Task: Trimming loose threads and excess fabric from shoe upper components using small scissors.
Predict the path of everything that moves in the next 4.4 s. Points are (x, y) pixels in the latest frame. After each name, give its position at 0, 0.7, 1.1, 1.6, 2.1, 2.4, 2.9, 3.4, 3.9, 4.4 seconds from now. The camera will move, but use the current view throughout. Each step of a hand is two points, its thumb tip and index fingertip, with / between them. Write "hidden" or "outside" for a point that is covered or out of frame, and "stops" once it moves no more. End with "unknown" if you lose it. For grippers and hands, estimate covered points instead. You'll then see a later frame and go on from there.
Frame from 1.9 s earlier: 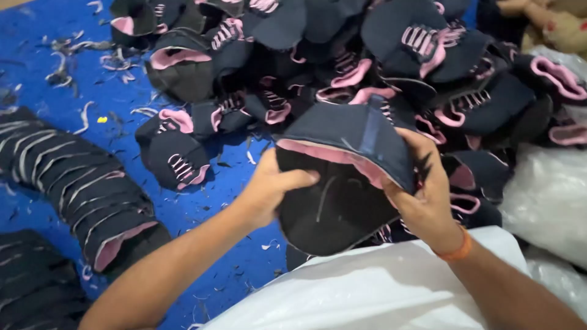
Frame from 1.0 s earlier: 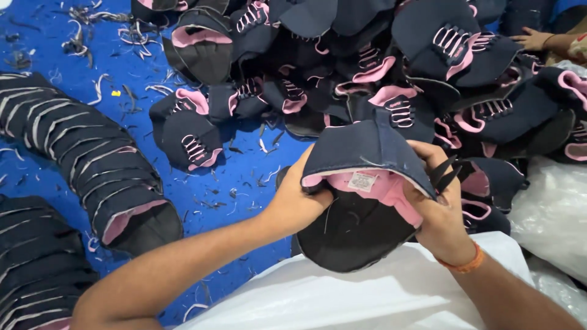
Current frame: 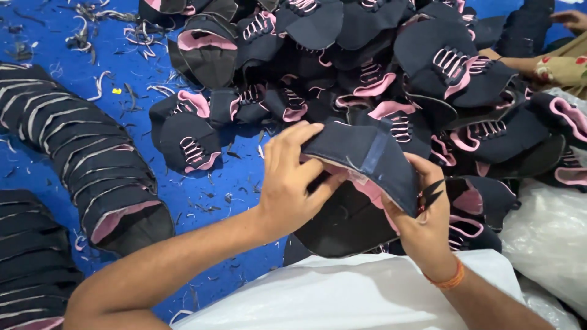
navy shoe upper with pink lining: (356, 183) (358, 183) (353, 180) (341, 188) (338, 183) (331, 181) (338, 194) stops
small thread snips: (429, 196) (421, 202) (440, 188) (410, 189) (409, 188) (349, 230) (367, 186) (365, 189) (364, 187) (367, 195)
left hand: (343, 178)/(334, 163) (341, 172)/(339, 158) (324, 162)/(329, 150) (332, 182)/(348, 139) (332, 166)/(330, 143) (329, 163)/(327, 142) (339, 172)/(340, 152) (339, 176)/(342, 157) (339, 183)/(345, 163) (337, 176)/(346, 163)
right hand: (381, 193)/(401, 157) (370, 199)/(402, 161) (402, 182)/(411, 155) (382, 191)/(391, 163) (377, 199)/(406, 155) (349, 243)/(350, 212) (359, 194)/(372, 180) (355, 199)/(368, 178) (363, 198)/(372, 185) (356, 205)/(374, 187)

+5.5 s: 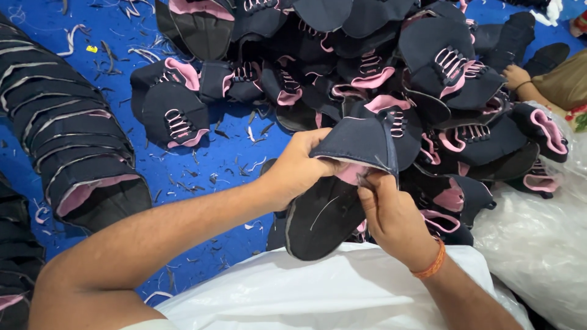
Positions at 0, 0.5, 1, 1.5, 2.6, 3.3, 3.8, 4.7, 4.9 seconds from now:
navy shoe upper with pink lining: (341, 183) (341, 174) (339, 168) (341, 173) (366, 147) (369, 161) (318, 144) (333, 138) (341, 150)
small thread snips: (367, 183) (391, 187) (370, 187) (434, 172) (452, 167) (471, 162) (355, 235) (408, 198) (407, 191)
left hand: (346, 165)/(354, 149) (338, 166)/(347, 142) (337, 164)/(343, 142) (334, 171)/(344, 142) (294, 122)/(298, 113) (269, 125)/(274, 115) (279, 92)/(314, 100) (310, 136)/(319, 123) (325, 154)/(332, 135)
right hand: (359, 195)/(371, 182) (384, 190)/(399, 179) (365, 196)/(382, 179) (385, 177)/(412, 160) (427, 164)/(426, 162) (461, 154)/(449, 161) (351, 227)/(344, 214) (366, 197)/(379, 179) (371, 193)/(387, 179)

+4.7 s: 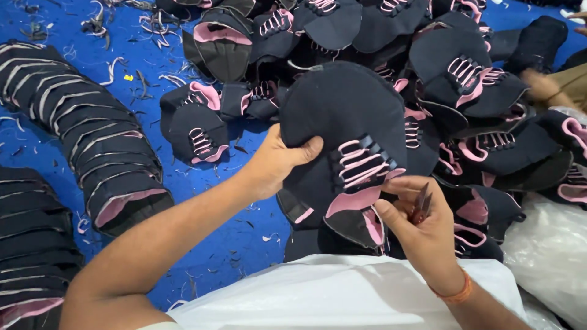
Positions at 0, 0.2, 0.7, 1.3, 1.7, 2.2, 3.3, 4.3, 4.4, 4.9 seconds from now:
navy shoe upper with pink lining: (344, 147) (352, 158) (349, 171) (344, 175) (306, 214) (211, 211) (206, 201) (130, 221) (126, 221) (124, 205)
small thread snips: (421, 204) (421, 198) (420, 192) (405, 181) (372, 185) hidden (363, 188) (343, 215) (341, 218) (348, 234)
left hand: (322, 145)/(330, 132) (336, 161)/(344, 144) (301, 114)/(295, 122) (307, 148)/(345, 154) (299, 250)/(320, 221) (193, 211)/(191, 204) (186, 211)/(180, 199) (162, 224)/(130, 211) (171, 215)/(137, 195) (170, 196)/(143, 158)
right hand: (379, 203)/(391, 185) (383, 200)/(400, 185) (382, 198)/(401, 188) (385, 186)/(396, 174) (361, 204)/(363, 195) (359, 192)/(354, 188) (348, 198)/(345, 192) (341, 222)/(335, 207) (334, 224)/(326, 210) (354, 237)/(344, 221)

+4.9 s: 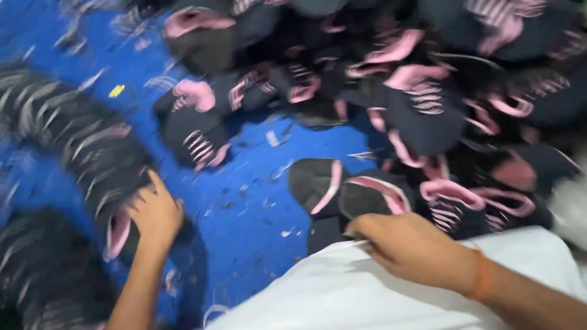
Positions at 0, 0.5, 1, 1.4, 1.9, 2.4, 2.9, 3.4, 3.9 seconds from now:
navy shoe upper with pink lining: (138, 220) (151, 210) stops
navy shoe upper with pink lining: (424, 105) (429, 116) (405, 96) (519, 71) (410, 187) (408, 191) (397, 198) (394, 200) (391, 202)
small thread snips: (362, 242) (412, 215) (443, 202) (472, 201) (512, 201) (493, 189) (484, 196) (478, 192) (473, 192)
left hand: (183, 203)/(148, 170) (436, 129)/(462, 115) (385, 119)/(395, 109) (453, 144)/(463, 126) (339, 173)/(346, 127) (366, 219)/(379, 158) (382, 211)/(370, 168) (375, 212)/(365, 168) (373, 213)/(361, 169)
right hand: (369, 245)/(356, 227) (410, 217)/(406, 202) (429, 198)/(429, 195) (496, 165)/(509, 156) (460, 195)/(452, 176) (431, 183)/(429, 170) (423, 195)/(422, 188) (421, 193)/(419, 182) (417, 194)/(414, 183)

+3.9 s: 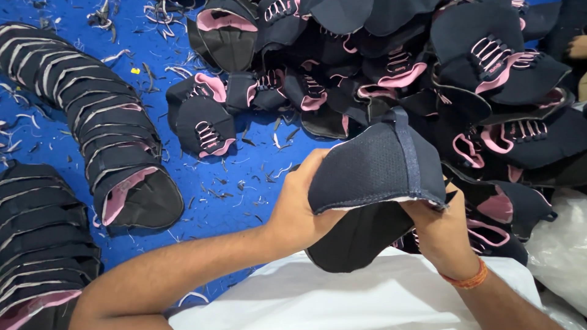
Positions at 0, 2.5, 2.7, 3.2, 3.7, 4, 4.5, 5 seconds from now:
navy shoe upper with pink lining: (373, 188) hidden hidden (148, 210) stops
navy shoe upper with pink lining: (308, 187) (308, 187) (308, 187) (329, 195) (428, 148) (495, 180) (450, 206) (455, 214)
small thread snips: (449, 194) (386, 272) (405, 260) (388, 275) (544, 221) (554, 221) (570, 221) (564, 239)
left hand: (357, 199)/(349, 158) (212, 165)/(223, 145) (286, 187)/(310, 165) (349, 228)/(364, 212) (442, 167)/(434, 127) (521, 216)/(491, 130) (462, 198)/(483, 131) (465, 218)/(504, 153)
right hand: (399, 194)/(397, 183) (397, 278)/(388, 264) (412, 273)/(399, 257) (402, 283)/(394, 271) (433, 235)/(475, 173) (456, 235)/(562, 188) (509, 221)/(518, 190) (495, 222)/(491, 214)

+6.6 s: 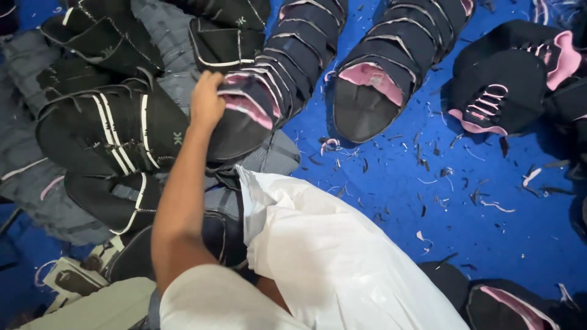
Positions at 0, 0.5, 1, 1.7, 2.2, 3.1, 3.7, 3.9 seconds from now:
navy shoe upper with pink lining: (237, 115) (266, 105) (241, 100) hidden hidden hidden (473, 195) (473, 195)
navy shoe upper with pink lining: (581, 327) (581, 327) (581, 327) (548, 306) outside (551, 257) outside outside
left hand: (222, 89)/(222, 77) (261, 83)/(252, 75) (286, 116)/(274, 104) outside outside outside outside outside

